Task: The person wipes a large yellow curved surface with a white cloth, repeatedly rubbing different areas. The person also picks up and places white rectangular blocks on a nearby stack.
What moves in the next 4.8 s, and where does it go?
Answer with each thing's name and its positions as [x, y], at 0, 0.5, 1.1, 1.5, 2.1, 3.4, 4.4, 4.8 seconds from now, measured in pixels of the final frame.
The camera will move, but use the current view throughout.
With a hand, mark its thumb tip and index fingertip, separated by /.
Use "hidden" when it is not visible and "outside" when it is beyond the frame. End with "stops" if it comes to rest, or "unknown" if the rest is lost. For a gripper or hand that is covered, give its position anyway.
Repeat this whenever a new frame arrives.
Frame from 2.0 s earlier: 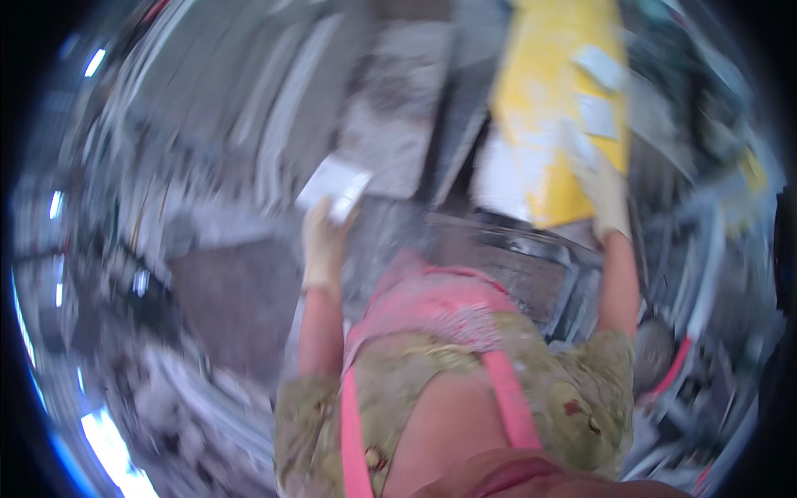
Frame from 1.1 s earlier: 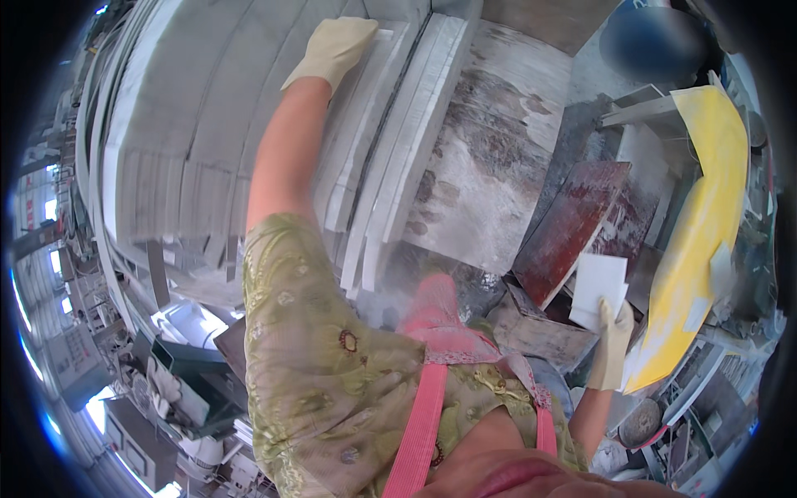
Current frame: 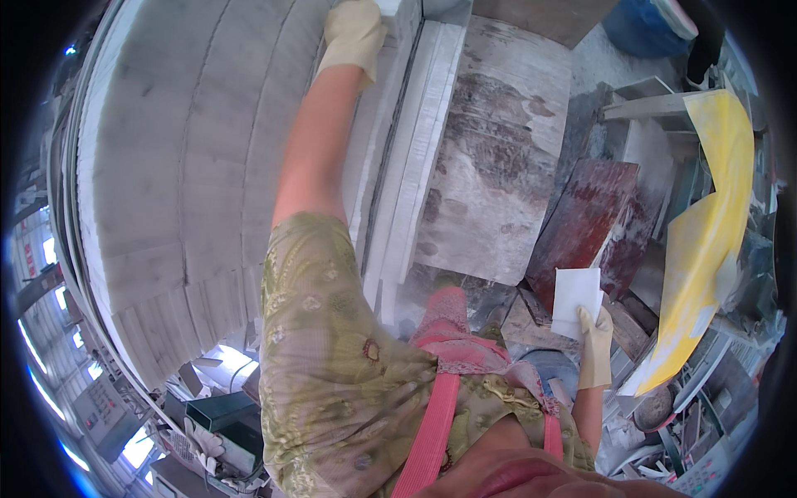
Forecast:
small stack of white square tiles: [387, 7] outside hidden hidden hidden hidden hidden hidden
bunch of white marble tiles: [577, 300] [574, 317] [607, 385] [632, 405] [674, 374] [685, 393] [683, 365] [677, 359]
left hand: [362, 14]/[357, 2] [378, 17]/[374, 0] [608, 369]/[596, 372] [623, 417]/[636, 389] [675, 377]/[678, 360] [691, 402]/[689, 384] [683, 374]/[677, 362] [678, 365]/[673, 355]
right hand: [581, 309]/[579, 300] [579, 326]/[579, 316] [611, 396]/[611, 380] [624, 412]/[631, 403] [668, 413]/[684, 402] [681, 401]/[680, 390] [659, 411]/[672, 410] [664, 406]/[677, 404]

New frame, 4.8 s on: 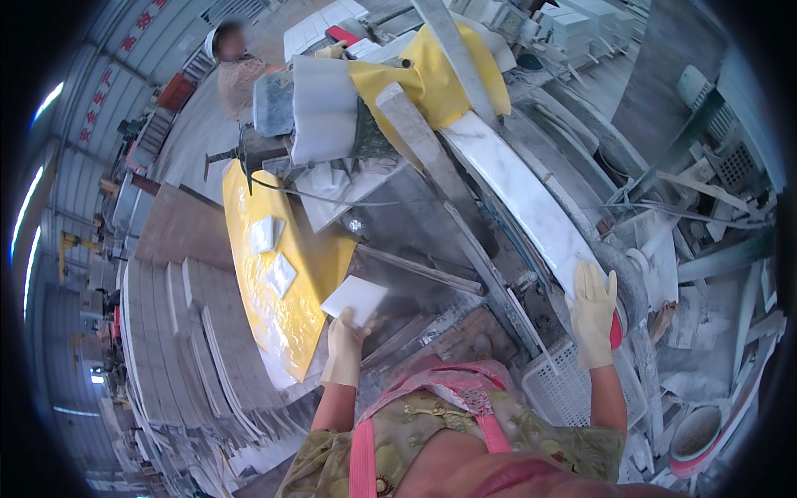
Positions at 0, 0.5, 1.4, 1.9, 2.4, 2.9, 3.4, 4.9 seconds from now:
bunch of white marble tiles: [355, 301] [308, 325] [288, 326] [285, 309] [287, 303] [276, 315] stops
few white square tiles: hidden [584, 249] [296, 297] hidden hidden hidden hidden hidden
left hand: [344, 306]/[358, 302] [300, 330]/[315, 328] [277, 320]/[291, 335] [279, 316]/[293, 331] [285, 308]/[285, 315] [283, 317]/[276, 322] stops
right hand: [570, 299]/[580, 267] [584, 277]/[583, 240] [296, 309]/[304, 302] [290, 314]/[295, 316] [313, 337]/[307, 298] [302, 348]/[277, 297] [299, 352]/[274, 304] [477, 274]/[480, 258]

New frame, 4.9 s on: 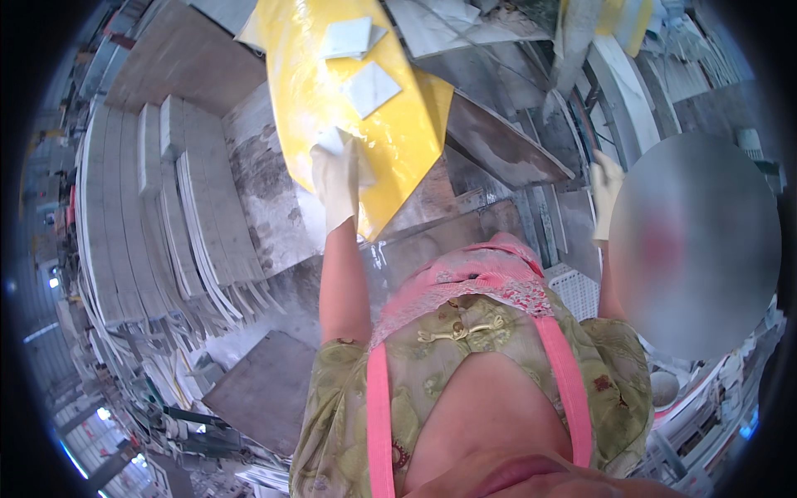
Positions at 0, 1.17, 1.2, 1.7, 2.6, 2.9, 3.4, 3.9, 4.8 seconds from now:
bunch of white marble tiles: [336, 149] [335, 153] [335, 151] [346, 138] [353, 146] [335, 157] [326, 166] [329, 164] [380, 145]
few white square tiles: hidden [650, 152] [648, 154] [502, 117] hidden hidden hidden hidden hidden
few white square tiles: hidden hidden hidden hidden hidden hidden [642, 142] [631, 104] [390, 117]
left hand: [348, 143]/[318, 152] [346, 139]/[319, 146] [349, 138]/[318, 144] [355, 125]/[329, 146] [371, 140]/[335, 147] [344, 142]/[315, 144] [326, 156]/[299, 154] [335, 159]/[303, 155] [379, 125]/[339, 140]
right hand: [594, 166]/[597, 153] [647, 179]/[654, 152] [647, 177]/[654, 150] [520, 111]/[512, 104] [502, 136]/[500, 111] [652, 185]/[661, 171] [636, 152]/[647, 131] [632, 125]/[630, 96] [386, 122]/[385, 122]

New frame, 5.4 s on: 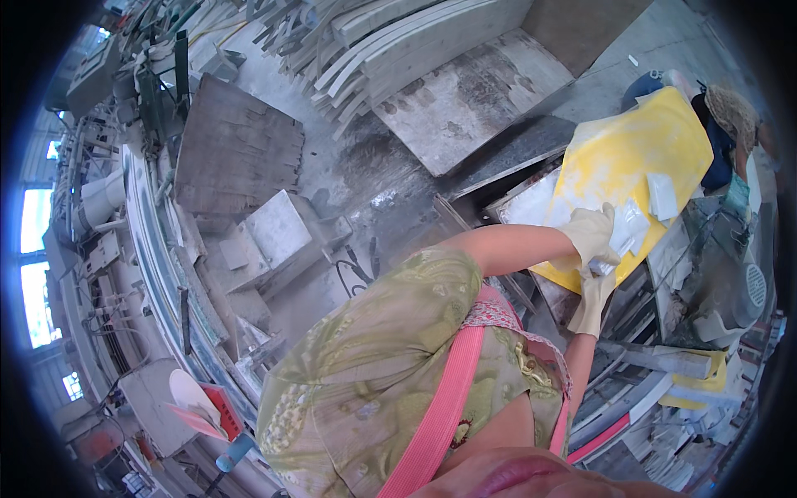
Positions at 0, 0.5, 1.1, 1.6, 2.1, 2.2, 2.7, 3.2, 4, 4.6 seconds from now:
bunch of white marble tiles: [614, 239] [615, 240] [598, 221] [592, 210] [593, 213] [593, 213] [595, 217] [592, 219] [593, 223] [595, 225]
few white square tiles: hidden hidden hidden hidden hidden hidden [635, 396] [609, 419] [629, 314] [599, 245]
left hand: [609, 266]/[600, 203] [607, 268]/[599, 205] [600, 244]/[585, 196] [595, 236]/[577, 181] [597, 233]/[580, 193] [596, 233]/[581, 192] [601, 236]/[582, 192] [600, 236]/[581, 192] [601, 245]/[584, 187] [605, 239]/[585, 202]
right hand: [580, 259]/[601, 251] [577, 259]/[591, 254] [629, 386]/[634, 381] [608, 419]/[607, 419] [637, 389]/[645, 394] [639, 386]/[648, 390] [620, 403]/[629, 405] [589, 428]/[616, 419] [637, 324]/[634, 310] [568, 258]/[601, 254]

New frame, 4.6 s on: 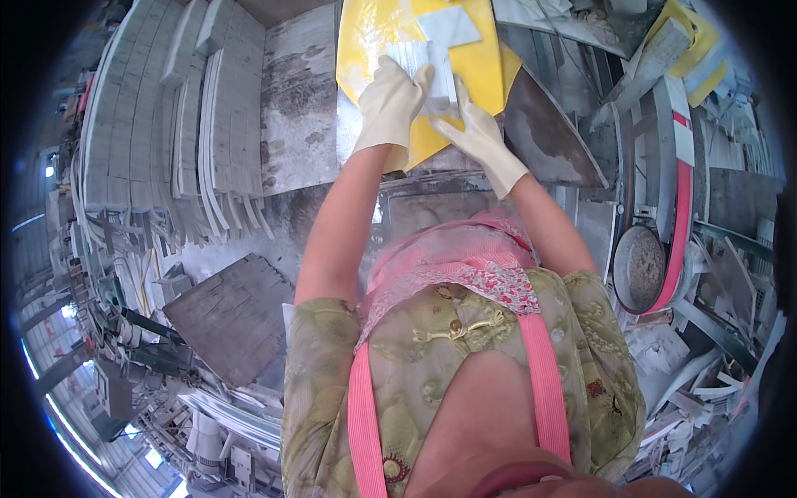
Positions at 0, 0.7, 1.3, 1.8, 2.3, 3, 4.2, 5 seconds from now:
bunch of white marble tiles: [416, 72] [414, 68] [420, 68] [425, 63] [400, 81] outside outside outside
left hand: [431, 69]/[388, 72] [447, 79]/[383, 64] [447, 78]/[378, 56] [436, 74]/[384, 56] [388, 73]/[395, 70] outside outside outside
right hand: [435, 119]/[459, 78] [434, 115]/[440, 96] [456, 72]/[442, 51] [470, 76]/[459, 51] [435, 70]/[434, 51] outside outside outside

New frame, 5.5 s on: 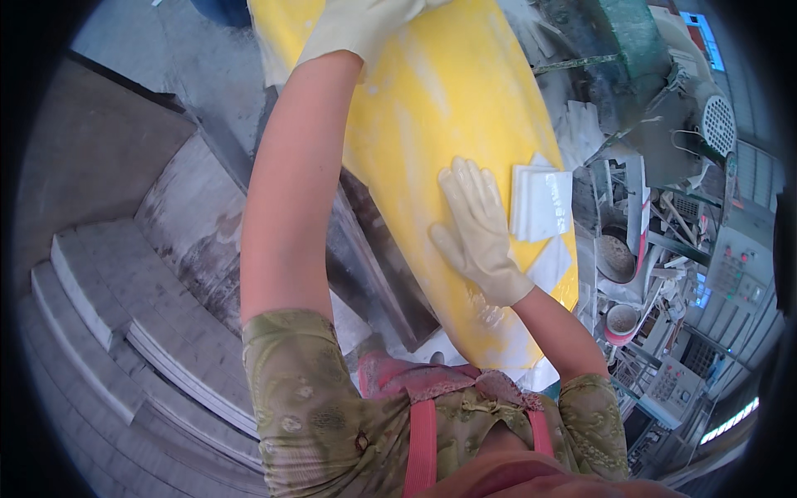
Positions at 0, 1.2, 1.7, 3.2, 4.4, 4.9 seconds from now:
single white marble tile: [550, 264] [550, 264] hidden [524, 291] [504, 345] [502, 323]
left hand: outside [383, 270]/[391, 280] [396, 364]/[390, 367] [532, 363]/[524, 342] [500, 405]/[504, 364] [515, 379]/[505, 367]
right hand: [436, 227]/[450, 173] [430, 217]/[445, 171] [491, 228]/[498, 196] [514, 336]/[562, 286] [545, 371]/[540, 348] [533, 327]/[523, 308]

